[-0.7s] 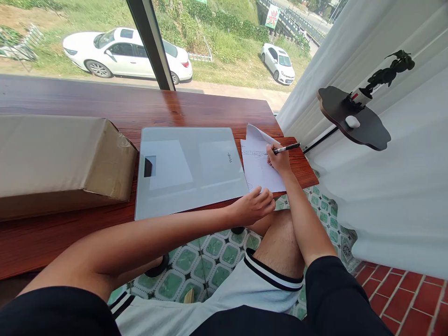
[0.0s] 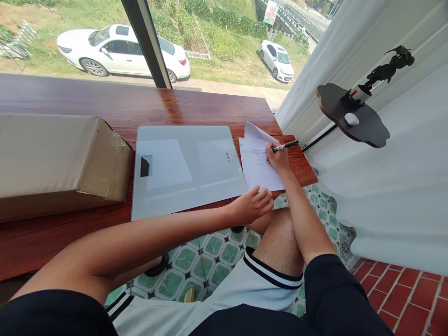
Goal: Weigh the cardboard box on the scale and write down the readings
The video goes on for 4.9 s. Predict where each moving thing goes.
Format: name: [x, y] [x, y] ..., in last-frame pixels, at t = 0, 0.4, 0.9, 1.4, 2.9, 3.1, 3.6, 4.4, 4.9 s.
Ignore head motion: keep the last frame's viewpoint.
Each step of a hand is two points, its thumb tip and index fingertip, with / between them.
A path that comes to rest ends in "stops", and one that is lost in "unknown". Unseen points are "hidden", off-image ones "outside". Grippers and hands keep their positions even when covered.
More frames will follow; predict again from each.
black pen: [284, 146] [286, 145] [286, 146] [286, 145] [251, 142] [252, 146] stops
left hand: [263, 206]/[271, 199] [263, 207]/[271, 200] [263, 207]/[271, 199] [262, 206]/[271, 200] [248, 222]/[256, 219] [232, 224]/[241, 223] [16, 190]/[70, 163] unknown
right hand: [266, 143]/[271, 153] [267, 143]/[271, 153] [267, 144]/[271, 153] [268, 139]/[273, 147] [259, 134]/[257, 144] [252, 134]/[251, 144] [239, 135]/[240, 143] [223, 148]/[218, 146] [117, 179]/[105, 157]

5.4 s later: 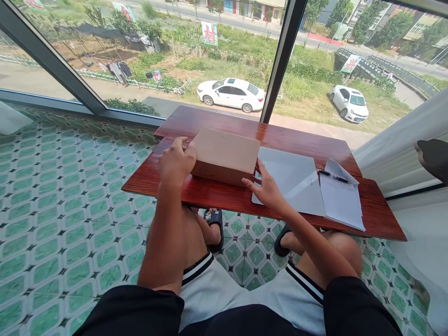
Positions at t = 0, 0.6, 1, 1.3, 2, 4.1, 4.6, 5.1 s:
brown cardboard box: [224, 157] [224, 156] [224, 155] [224, 154] [232, 144] [300, 165] [299, 165] [306, 165]
left hand: [191, 146]/[188, 140] [195, 146]/[194, 147] [194, 145]/[194, 147] [193, 143]/[191, 144] [202, 138]/[195, 131] unknown
right hand: [243, 179]/[254, 154] [242, 178]/[249, 156] [243, 178]/[248, 155] [245, 177]/[248, 154] [262, 166]/[260, 150] [346, 162]/[336, 173] [339, 164]/[335, 172] [346, 167]/[344, 166]

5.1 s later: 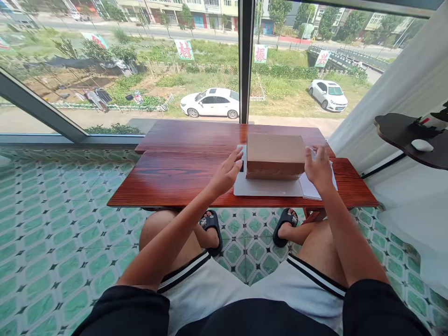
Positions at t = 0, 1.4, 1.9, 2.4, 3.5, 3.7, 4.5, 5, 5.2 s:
left hand: [241, 161]/[244, 147] [257, 228]/[268, 223] unknown
right hand: [309, 148]/[310, 149] [244, 212]/[246, 208] [250, 185]/[260, 185] [243, 212]/[252, 199] unknown

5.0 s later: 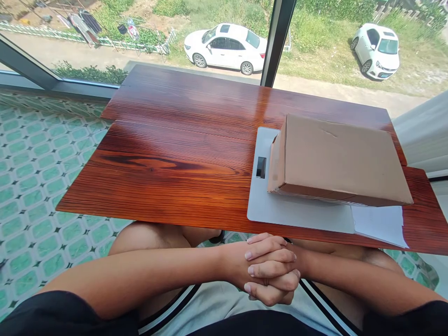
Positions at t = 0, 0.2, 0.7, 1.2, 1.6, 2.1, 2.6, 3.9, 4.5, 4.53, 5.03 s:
left hand: [247, 239]/[284, 242] [249, 240]/[282, 233] [248, 243]/[276, 240] [244, 243]/[288, 245] [241, 244]/[273, 244] [243, 242]/[252, 252] [242, 242]/[248, 255] [247, 244]/[258, 254] [250, 246]/[270, 250] [250, 246]/[271, 250] [245, 243]/[253, 255]
right hand: [282, 246]/[300, 251] [281, 245]/[299, 250] [284, 249]/[298, 257] [276, 246]/[300, 248] [281, 247]/[296, 250] [271, 244]/[298, 250] [272, 246]/[295, 256] stops

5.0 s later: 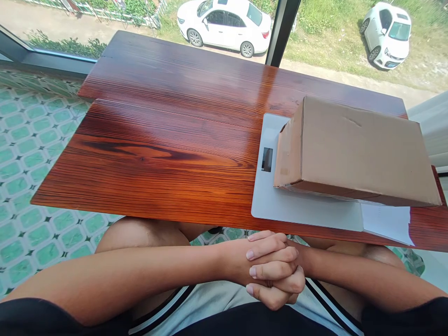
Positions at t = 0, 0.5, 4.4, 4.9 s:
left hand: [247, 239]/[256, 254] [243, 245]/[249, 263] [276, 219]/[305, 239] [282, 213]/[310, 224]
right hand: [274, 245]/[302, 258] [265, 244]/[298, 253] [274, 249]/[294, 248] [269, 262]/[292, 260]

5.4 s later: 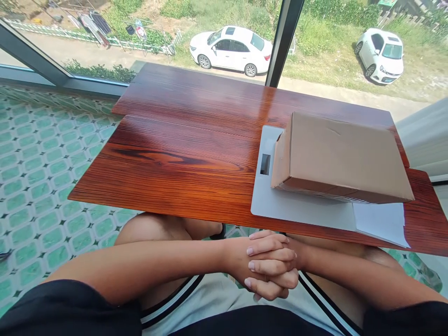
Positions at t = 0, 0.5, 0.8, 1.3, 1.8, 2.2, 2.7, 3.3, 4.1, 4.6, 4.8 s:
left hand: [271, 220]/[294, 225] [255, 236]/[262, 242] [253, 236]/[260, 243] [255, 236]/[258, 244] [252, 237]/[250, 248] [250, 239]/[242, 254] [250, 238]/[243, 255] [249, 237]/[245, 247] [251, 235]/[249, 245] [253, 235]/[254, 245] [253, 234]/[256, 247]

